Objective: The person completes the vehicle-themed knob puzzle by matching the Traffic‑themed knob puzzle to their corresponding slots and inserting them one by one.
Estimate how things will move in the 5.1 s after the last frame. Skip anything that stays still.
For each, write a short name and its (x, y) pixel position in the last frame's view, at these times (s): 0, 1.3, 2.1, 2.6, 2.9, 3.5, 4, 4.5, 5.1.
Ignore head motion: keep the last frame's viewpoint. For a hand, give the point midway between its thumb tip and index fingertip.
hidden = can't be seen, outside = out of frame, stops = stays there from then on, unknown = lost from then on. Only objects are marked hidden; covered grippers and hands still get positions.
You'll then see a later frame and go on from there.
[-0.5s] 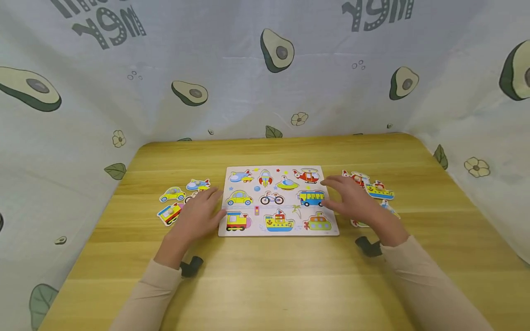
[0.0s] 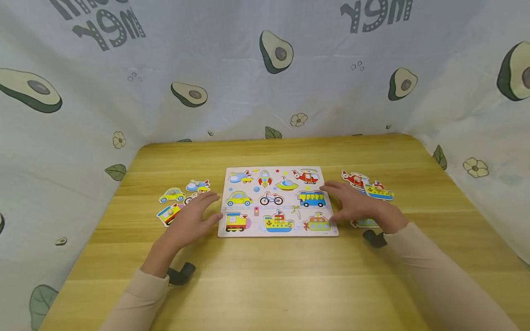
left hand: (229, 207) (195, 203) (201, 182) (203, 183) stops
right hand: (334, 206) (336, 208) (336, 207) (337, 208) (337, 208) (335, 208) (335, 208) (336, 203) (332, 190)

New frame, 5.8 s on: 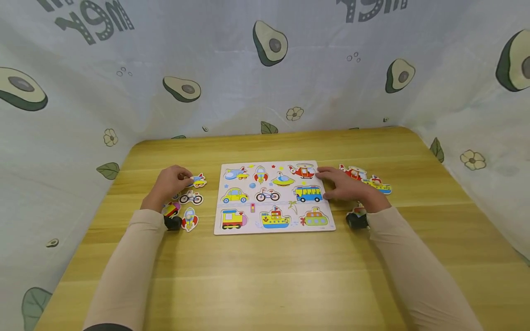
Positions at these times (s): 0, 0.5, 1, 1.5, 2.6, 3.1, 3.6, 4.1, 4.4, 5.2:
blue and yellow airplane puzzle piece: (195, 181) (211, 174) (229, 172) (234, 174) stops
left hand: (200, 179) (217, 172) (234, 171) (239, 173) (244, 173) (244, 174) (203, 174) (175, 190) stops

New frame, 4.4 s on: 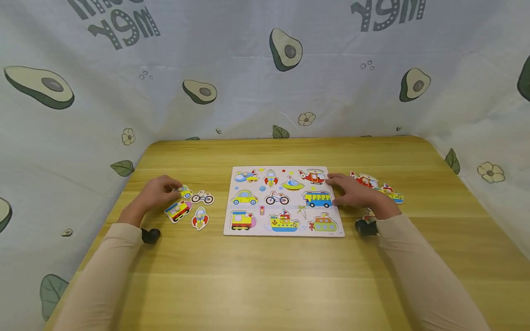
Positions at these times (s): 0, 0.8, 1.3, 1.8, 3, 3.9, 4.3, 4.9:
yellow car puzzle piece: (181, 192) (181, 193) (182, 189) (196, 176) (244, 197) stops
left hand: (188, 192) (188, 192) (188, 188) (202, 174) (251, 193) (255, 197) (256, 197) (255, 193)

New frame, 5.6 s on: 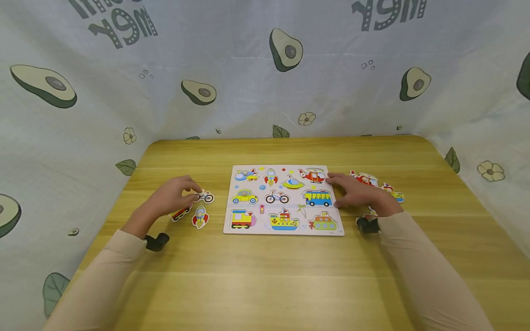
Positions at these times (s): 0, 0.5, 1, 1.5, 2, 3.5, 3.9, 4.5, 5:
red and yellow train puzzle piece: (180, 211) (180, 211) (178, 210) (179, 210) (179, 210) (216, 191) (230, 200) (240, 219) (241, 219)
left hand: (207, 197) (184, 208) (187, 210) (188, 210) (189, 210) (226, 191) (241, 201) (250, 219) (251, 221)

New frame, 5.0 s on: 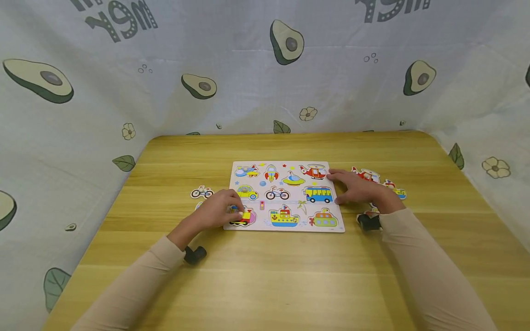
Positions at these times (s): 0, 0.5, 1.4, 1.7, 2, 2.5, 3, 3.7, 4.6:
bicycle puzzle piece: (202, 192) (202, 192) (202, 192) (202, 192) (202, 192) (202, 192) (203, 192) (203, 192) (216, 175)
left hand: (251, 218) (251, 218) (250, 212) (227, 196) (215, 189) (206, 191) (208, 192) (210, 192) (222, 174)

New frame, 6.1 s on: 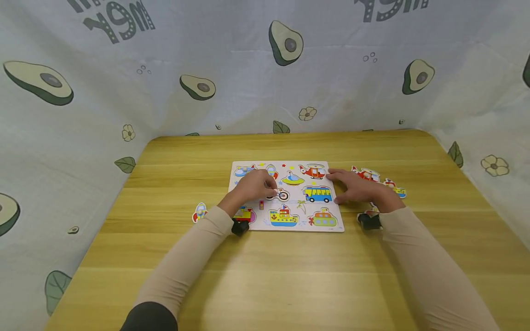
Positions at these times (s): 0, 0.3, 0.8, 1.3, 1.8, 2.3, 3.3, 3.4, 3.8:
left hand: (285, 194) (286, 195) (285, 195) (283, 193) (247, 192) (219, 205) (207, 217) stops

